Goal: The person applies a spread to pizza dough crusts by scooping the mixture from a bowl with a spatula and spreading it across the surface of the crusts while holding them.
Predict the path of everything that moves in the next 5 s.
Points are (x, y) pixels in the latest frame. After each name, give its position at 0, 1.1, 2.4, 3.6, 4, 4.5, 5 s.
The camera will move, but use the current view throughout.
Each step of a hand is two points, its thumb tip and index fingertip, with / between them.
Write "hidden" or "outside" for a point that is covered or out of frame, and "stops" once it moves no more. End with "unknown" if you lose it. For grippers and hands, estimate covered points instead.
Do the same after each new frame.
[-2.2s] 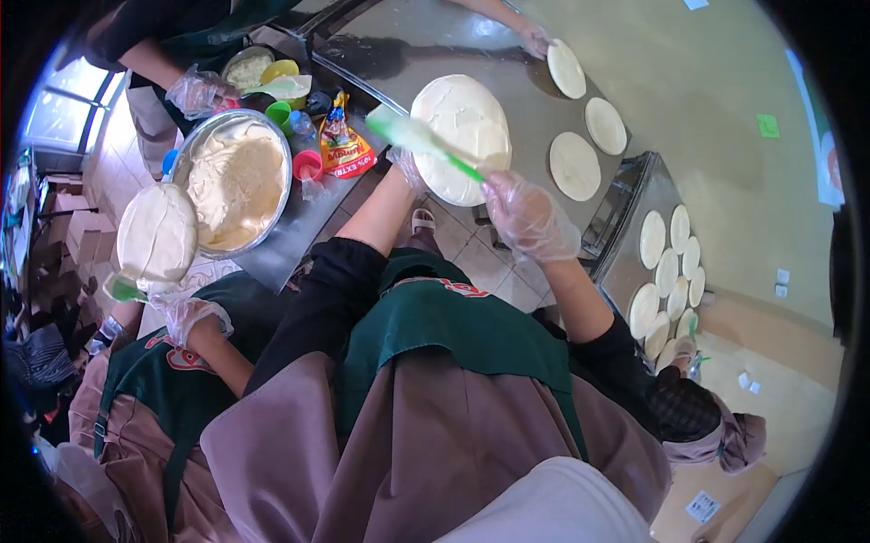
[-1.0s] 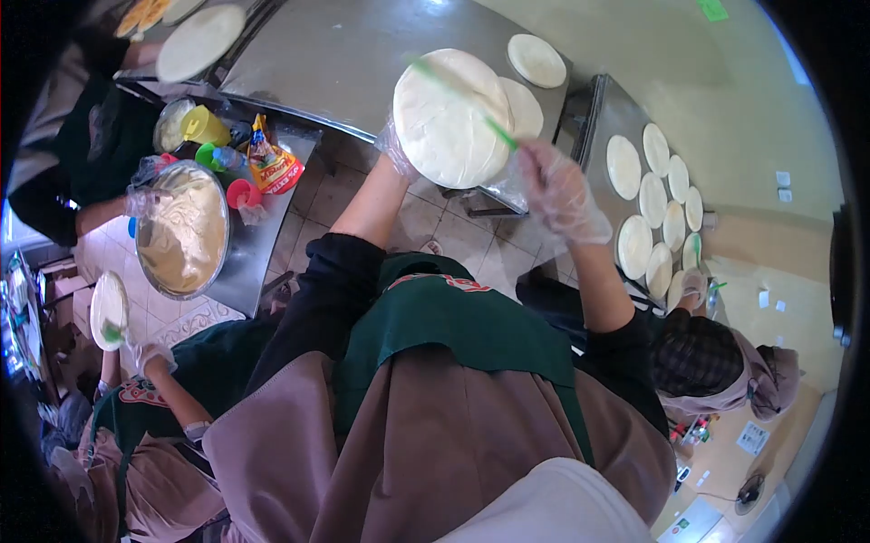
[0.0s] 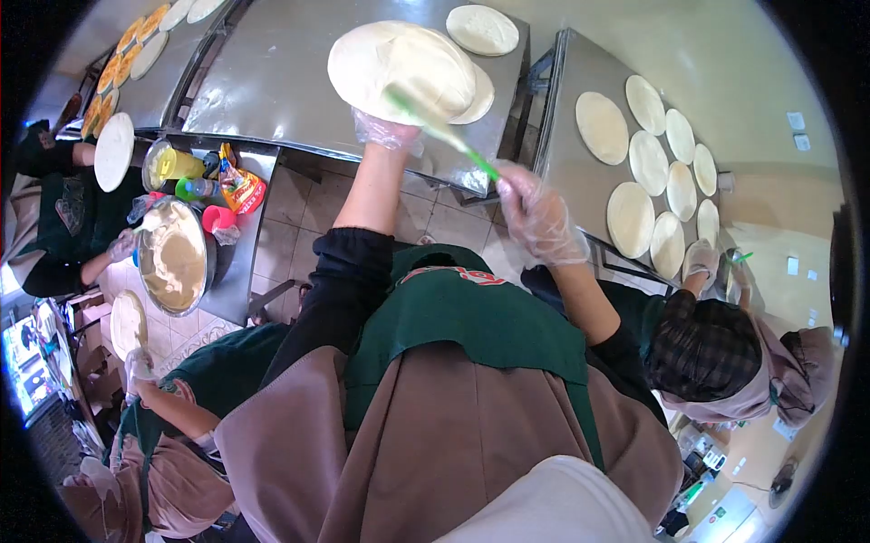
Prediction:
green spatula: (442, 132) (459, 57) (385, 31) (459, 47) (511, 82) (550, 69) (473, 56)
round pizza crust: (401, 73) (410, 7) (222, 62) (178, 59) stops
round pizza crust: (483, 30) (483, 30) (483, 30) (483, 30) (491, 27) (482, 18) (445, 43)
left hand: (359, 69)/(391, 42) outside (190, 70)/(199, 48) (445, 21)/(442, 36) (480, 20)/(480, 27) (446, 11)/(464, 8) (410, 30)/(439, 18)
right hand: (497, 191)/(493, 176) (489, 108)/(492, 99) (404, 50)/(400, 56) (458, 65)/(449, 71) (509, 107)/(496, 108) (559, 110)/(551, 109) (508, 103)/(511, 101)

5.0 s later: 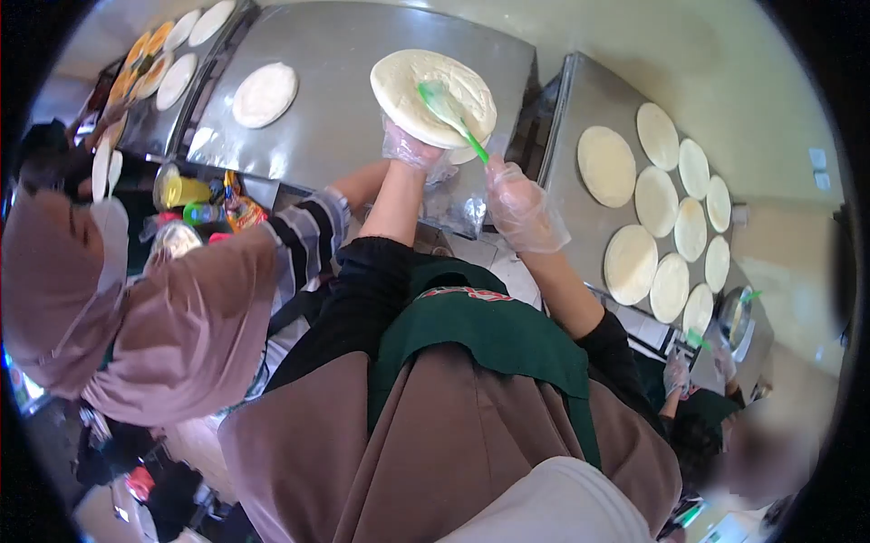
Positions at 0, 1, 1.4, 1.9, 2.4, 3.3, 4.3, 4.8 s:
green spatula: (457, 122) (443, 160) (383, 66) (309, 62) (260, 71) (180, 266) (204, 289) (182, 285)
round pizza crust: (432, 98) (369, 122) (318, 193) (202, 281) (183, 285) (247, 314) (243, 308) (237, 301)
left hand: (392, 88)/(425, 69) (321, 128)/(346, 99) (269, 215)/(286, 188) (189, 318)/(191, 289) (165, 312)/(164, 291) (232, 346)/(227, 329) (229, 339)/(224, 322) (223, 332)/(217, 316)
right hand: (492, 178)/(495, 175) (488, 210)/(466, 223) (404, 102)/(395, 104) (324, 81)/(328, 80) (268, 91)/(273, 88) (176, 238)/(176, 240) (205, 272)/(207, 273) (184, 270)/(190, 270)

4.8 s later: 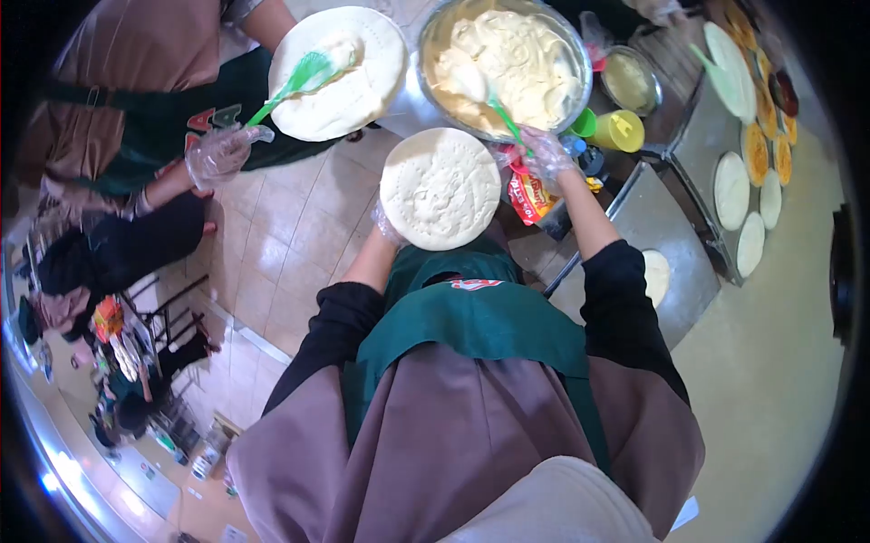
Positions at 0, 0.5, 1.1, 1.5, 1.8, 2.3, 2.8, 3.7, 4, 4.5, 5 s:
green spatula: (493, 105) (494, 134) (332, 253) (297, 227) (311, 217) (345, 224) (357, 245) (388, 317) (395, 319) (508, 278) (520, 203)
round pizza crust: (439, 189) (350, 193) (274, 204) (307, 167) (315, 170) (322, 181) (338, 185) (375, 244) (376, 242) (462, 205) (523, 144)
left hand: (401, 174)/(428, 168) (318, 214)/(326, 191) (251, 215)/(258, 196) (278, 181)/(291, 160) (279, 177)/(292, 156) (288, 182)/(303, 162) (302, 180)/(323, 166) (339, 197)/(369, 195) (339, 202)/(368, 204) (421, 162)/(468, 162) (493, 112)/(542, 114)
right hand: (517, 133)/(511, 129) (520, 163)/(511, 158) (351, 290)/(352, 274) (316, 261)/(317, 246) (332, 253)/(331, 239) (364, 265)/(364, 250) (369, 287)/(369, 270) (388, 339)/(391, 317) (392, 350)/(394, 327) (496, 308)/(505, 291) (511, 282)/(524, 257)

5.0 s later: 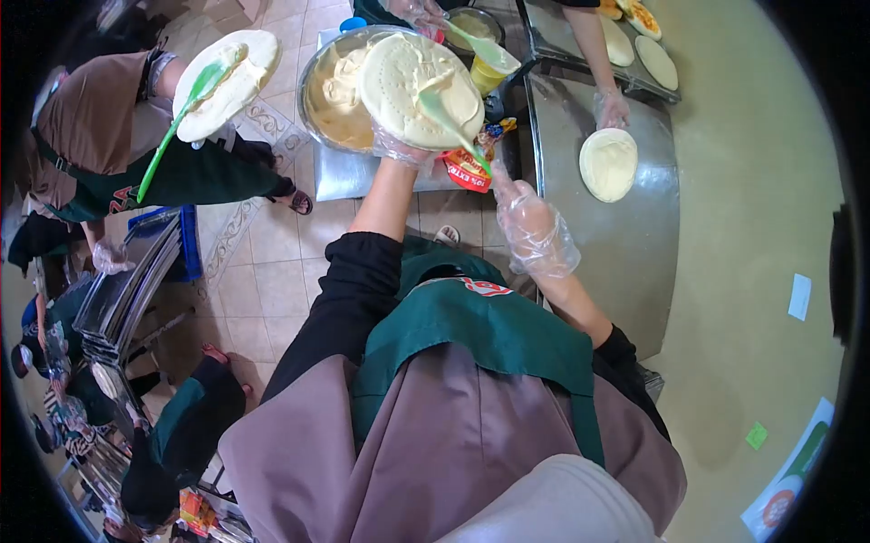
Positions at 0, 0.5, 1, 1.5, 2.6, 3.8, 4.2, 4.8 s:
green spatula: (455, 130) (460, 63) (436, 83) (432, 106) (495, 143) (553, 68) (498, 151) (487, 157)
round pizza crust: (421, 91) (418, 75) (373, 88) (350, 86) (427, 64) (508, 105) (491, 111) (470, 89)
left hand: (380, 84)/(416, 60) (368, 74)/(399, 52) (329, 89)/(355, 63) (304, 79)/(339, 53) (362, 59)/(411, 30) (454, 58)/(503, 43) (441, 71)/(497, 55) (404, 49)/(471, 32)
right hand: (506, 201)/(496, 168) (502, 129)/(494, 101) (470, 154)/(463, 128) (478, 181)/(471, 154) (534, 235)/(532, 203) (647, 176)/(636, 125) (634, 205)/(603, 165) (596, 214)/(572, 177)

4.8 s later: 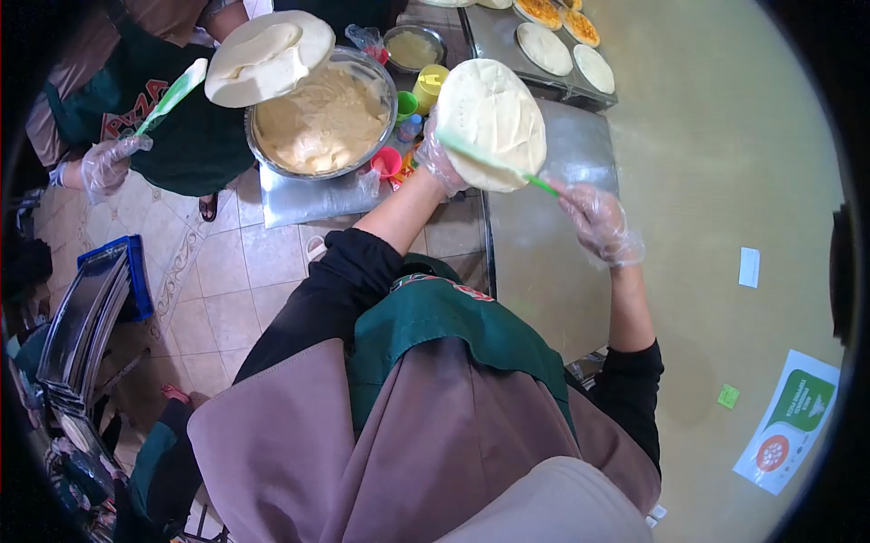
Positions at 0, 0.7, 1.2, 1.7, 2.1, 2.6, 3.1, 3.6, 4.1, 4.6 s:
green spatula: (503, 167) (508, 144) (535, 120) (521, 123) (559, 155) (543, 153) (532, 168) (531, 187) (525, 205) (544, 197)
round pizza crust: (491, 125) (496, 132) (499, 136) (502, 150) (505, 147) (508, 154) (510, 161) (512, 167) (520, 178) (532, 182)
right hand: (567, 196)/(554, 177) (522, 206)/(525, 184) (547, 179)/(548, 157) (537, 192)/(538, 168) (551, 213)/(556, 189) (550, 220)/(551, 195) (559, 231)/(557, 207) (576, 231)/(569, 213) (577, 235)/(568, 220) (576, 242)/(571, 224)

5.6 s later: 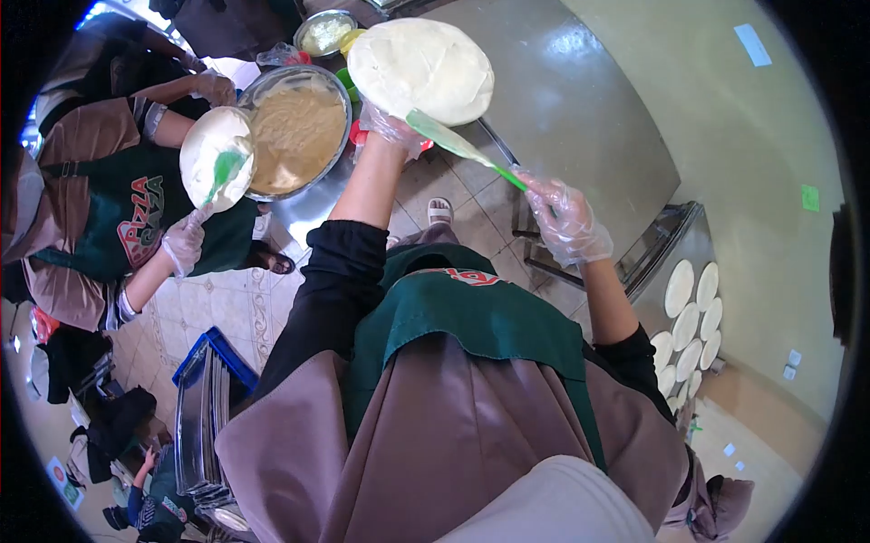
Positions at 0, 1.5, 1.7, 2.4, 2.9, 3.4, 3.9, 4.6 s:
green spatula: (469, 151) (425, 100) (500, 88) (502, 90) (514, 73) (483, 54) (460, 77) (452, 121)
round pizza crust: (420, 72) (396, 36) (399, 31) hidden hidden (459, 87) (469, 102) (455, 88)
left hand: (373, 59)/(406, 40) (360, 33)/(391, 17) (360, 28)/(388, 14) unknown
right hand: (534, 190)/(523, 167) (465, 159)/(461, 137) (516, 151)/(516, 133) (525, 147)/(523, 135) (535, 135)/(529, 122) (518, 93)/(516, 87) (507, 116)/(502, 105) (511, 143)/(497, 131)

